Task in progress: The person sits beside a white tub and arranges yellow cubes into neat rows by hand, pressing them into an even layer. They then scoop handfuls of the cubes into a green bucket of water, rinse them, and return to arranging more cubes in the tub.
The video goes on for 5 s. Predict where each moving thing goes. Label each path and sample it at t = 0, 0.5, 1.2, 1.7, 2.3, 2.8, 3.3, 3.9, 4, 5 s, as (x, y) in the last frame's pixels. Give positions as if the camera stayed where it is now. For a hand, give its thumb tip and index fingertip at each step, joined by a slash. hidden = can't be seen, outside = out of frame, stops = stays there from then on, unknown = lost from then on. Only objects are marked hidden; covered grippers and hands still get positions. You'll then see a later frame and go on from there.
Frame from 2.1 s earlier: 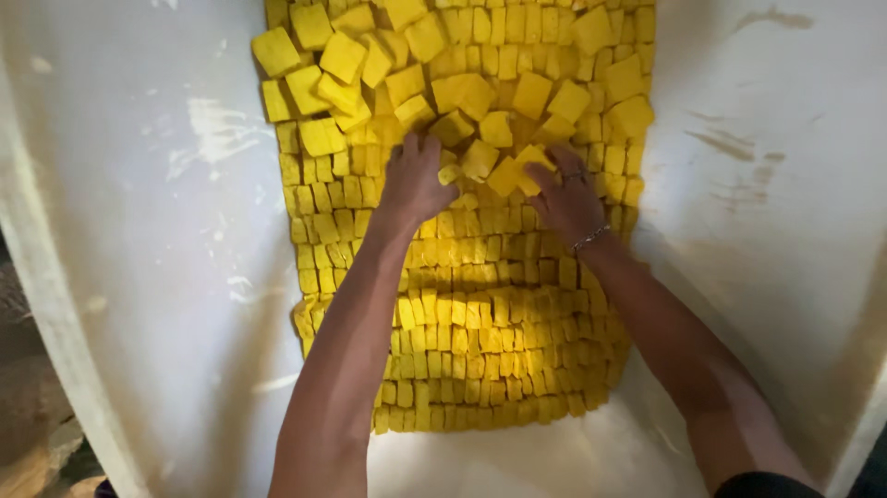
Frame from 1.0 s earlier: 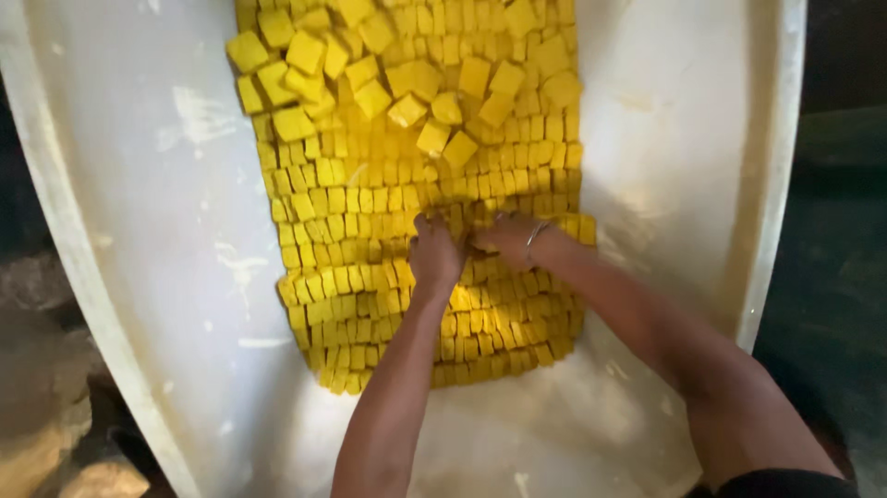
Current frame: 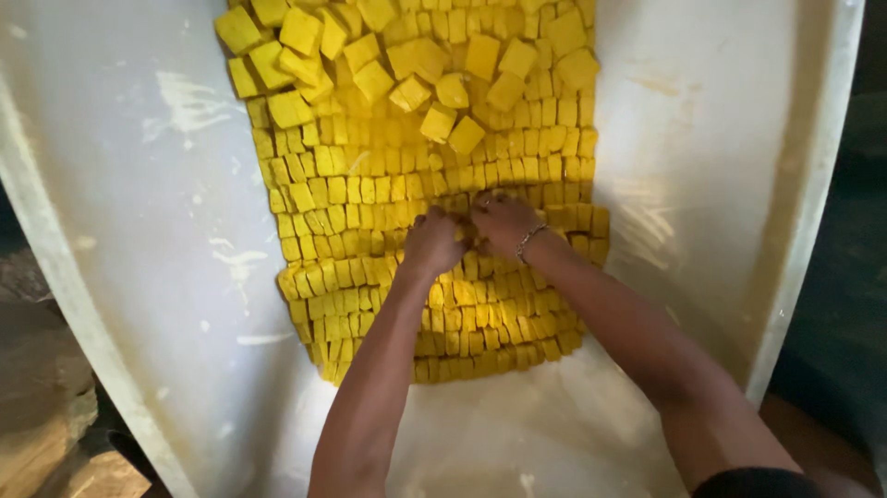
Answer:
bunch of yellow cubes: (468, 230) (495, 230) hidden hidden hidden hidden hidden hidden hidden hidden
yellow cube: (438, 125) (438, 125) (438, 125) (438, 125) (427, 131) (403, 174) (395, 195) hidden hidden hidden
bunch of yellow cubes: (518, 58) (518, 58) (518, 58) (518, 55) (485, 105) (459, 128) (403, 184) hidden hidden hidden
yellow cube: (452, 91) (452, 91) (452, 91) (452, 91) (452, 91) (452, 91) (452, 91) (452, 91) (452, 91) (435, 61)
left hand: (467, 245)/(466, 227) (493, 247)/(479, 227) (453, 183)/(443, 165) (430, 141)/(428, 109) (442, 139)/(425, 131) (399, 166)/(400, 151) (378, 181)/(378, 181) (409, 208)/(411, 238) (412, 222)/(412, 239) (149, 199)/(101, 159)
right hand: (481, 251)/(479, 213) (504, 228)/(510, 230) (497, 107)/(509, 80) (510, 73)/(524, 33) (478, 114)/(491, 70) (445, 157)/(471, 109) (417, 222)/(410, 165) (422, 235)/(431, 227) (426, 241)/(433, 229) (440, 77)/(446, 41)

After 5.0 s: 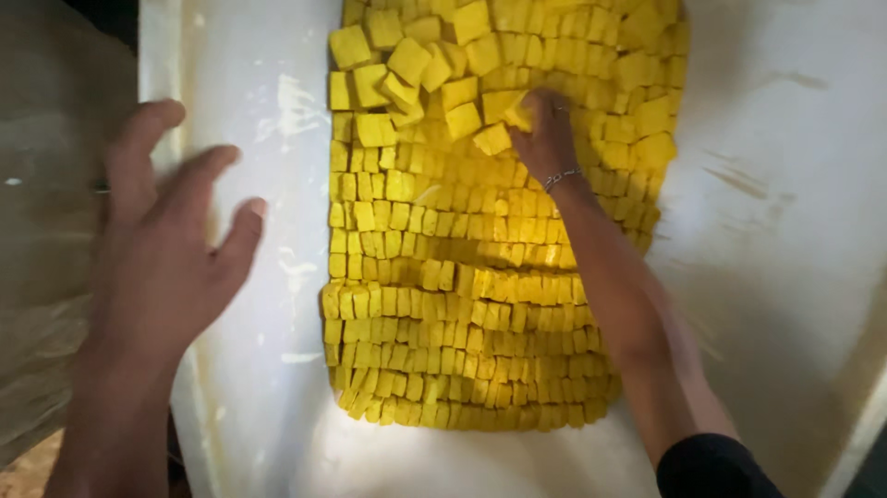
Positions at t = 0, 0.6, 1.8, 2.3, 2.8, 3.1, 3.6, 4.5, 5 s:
yellow cube: (520, 113) (493, 132) hidden hidden hidden hidden hidden hidden hidden
yellow cube: (463, 120) (463, 120) (463, 120) (460, 115) (463, 95) (435, 60) (421, 39) (443, 79) (346, 240)
left hand: (256, 204)/(225, 157) (269, 194)/(240, 157) (278, 172)/(238, 139) (254, 157)/(223, 143) (253, 138)/(211, 105) (259, 143)/(213, 114) (256, 146)/(219, 123) (273, 128)/(245, 92) (269, 120)/(259, 116)
right hand: (511, 126)/(526, 94) (486, 147)/(505, 116) (412, 269)/(390, 257) (446, 160)/(471, 129) (459, 107)/(483, 81) (441, 78)/(454, 45) (437, 70)/(453, 12) (443, 119)/(470, 52) (373, 256)/(357, 215)

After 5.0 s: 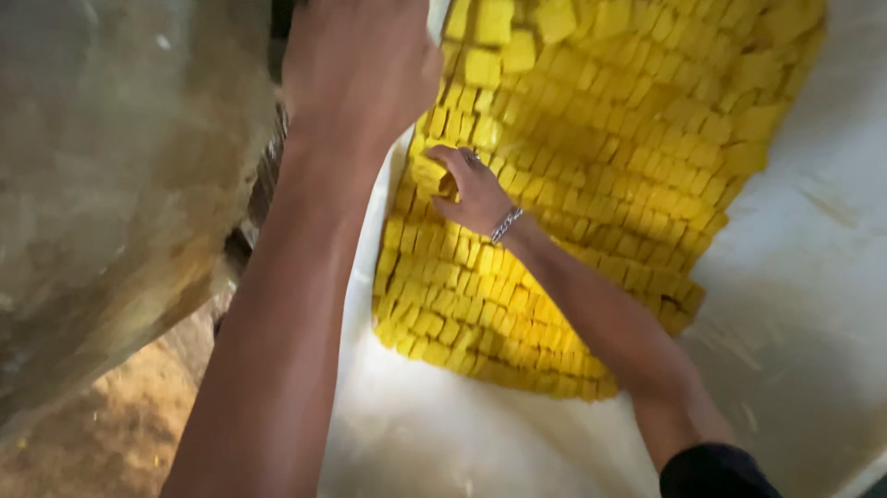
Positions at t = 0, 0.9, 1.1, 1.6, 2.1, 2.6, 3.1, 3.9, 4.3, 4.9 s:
bunch of yellow cubes: hidden (496, 35) (511, 57) (523, 45) (525, 44) hidden hidden hidden hidden hidden
bunch of yellow cubes: hidden hidden hidden hidden hidden hidden hidden (544, 18) (514, 47) hidden
left hand: (411, 29)/(400, 23) (424, 44)/outside (420, 39)/(421, 21) (431, 38)/(434, 10) (453, 34)/(453, 8) (443, 30)/(453, 8) (427, 31)/outside (413, 47)/outside (423, 49)/outside (425, 53)/(408, 2)
right hand: (435, 199)/(430, 154) (463, 57)/(509, 8) (488, 85)/(535, 32) (497, 71)/(543, 29) (472, 67)/(519, 25) (427, 217)/(429, 205) (408, 205)/(419, 204) (535, 40)/outside (505, 66)/(530, 24) unknown

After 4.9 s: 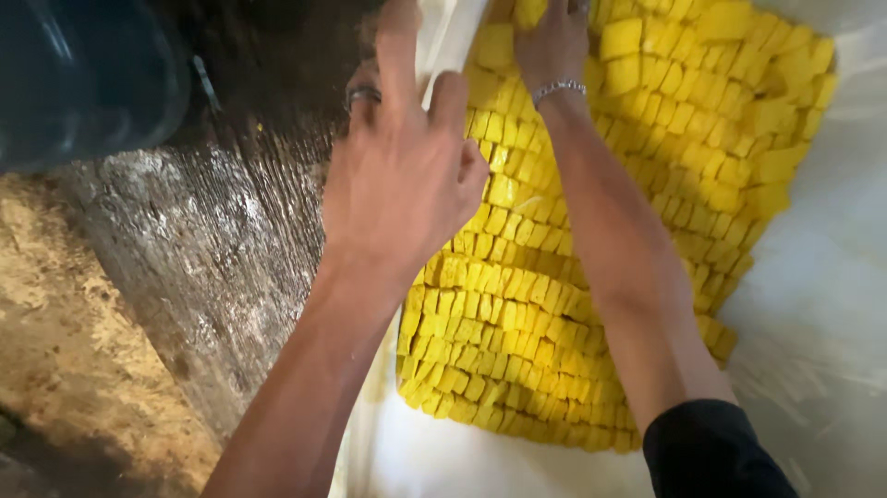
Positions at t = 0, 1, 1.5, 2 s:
bunch of yellow cubes: hidden (542, 15) (676, 269) (659, 278)
left hand: (447, 141)/(430, 99) (433, 136)/(410, 92) (365, 126)/(356, 86) (632, 267)/(628, 262)

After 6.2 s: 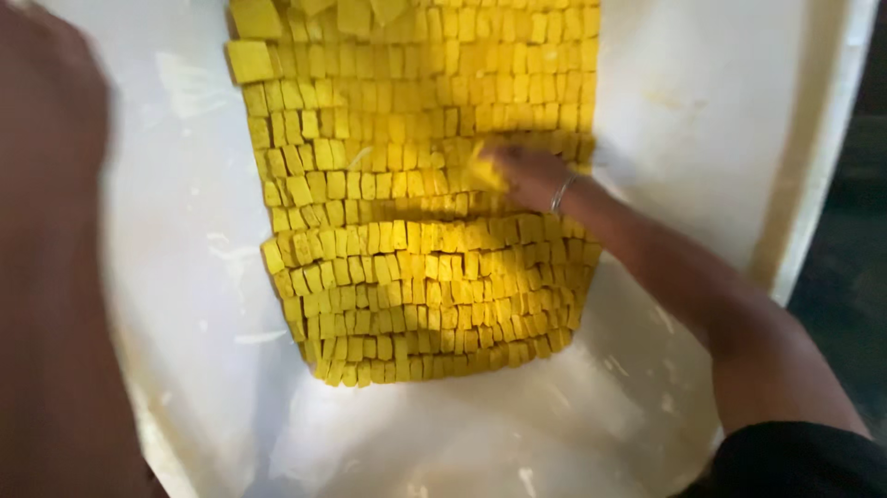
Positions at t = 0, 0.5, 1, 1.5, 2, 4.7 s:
bunch of yellow cubes: (486, 166) (497, 200) hidden hidden hidden hidden
yellow cube: (389, 8) (389, 8) (389, 8) outside outside hidden
left hand: (58, 73)/(41, 40) (484, 196)/(487, 182) (489, 195)/(483, 184) (122, 4)/outside (155, 33)/outside (146, 17)/outside
right hand: (500, 192)/(479, 156) (512, 196)/(490, 189) (485, 136)/(484, 137) outside outside (425, 249)/(411, 201)

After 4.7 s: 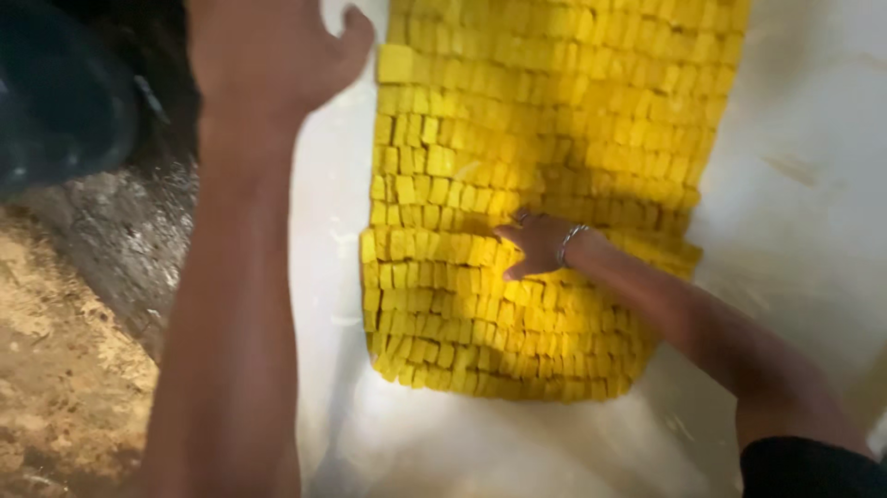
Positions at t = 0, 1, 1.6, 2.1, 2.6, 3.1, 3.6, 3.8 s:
yellow cube: (395, 64) hidden (474, 191) hidden hidden hidden hidden hidden
left hand: (341, 16)/outside (449, 91)/(456, 65) (484, 174)/(467, 170) (125, 441)/(145, 389) outside outside outside outside/(860, 252)
right hand: (503, 270)/(496, 220) (484, 214)/(490, 207) (507, 228)/(505, 218) (687, 284)/(670, 248) outside outside outside outside

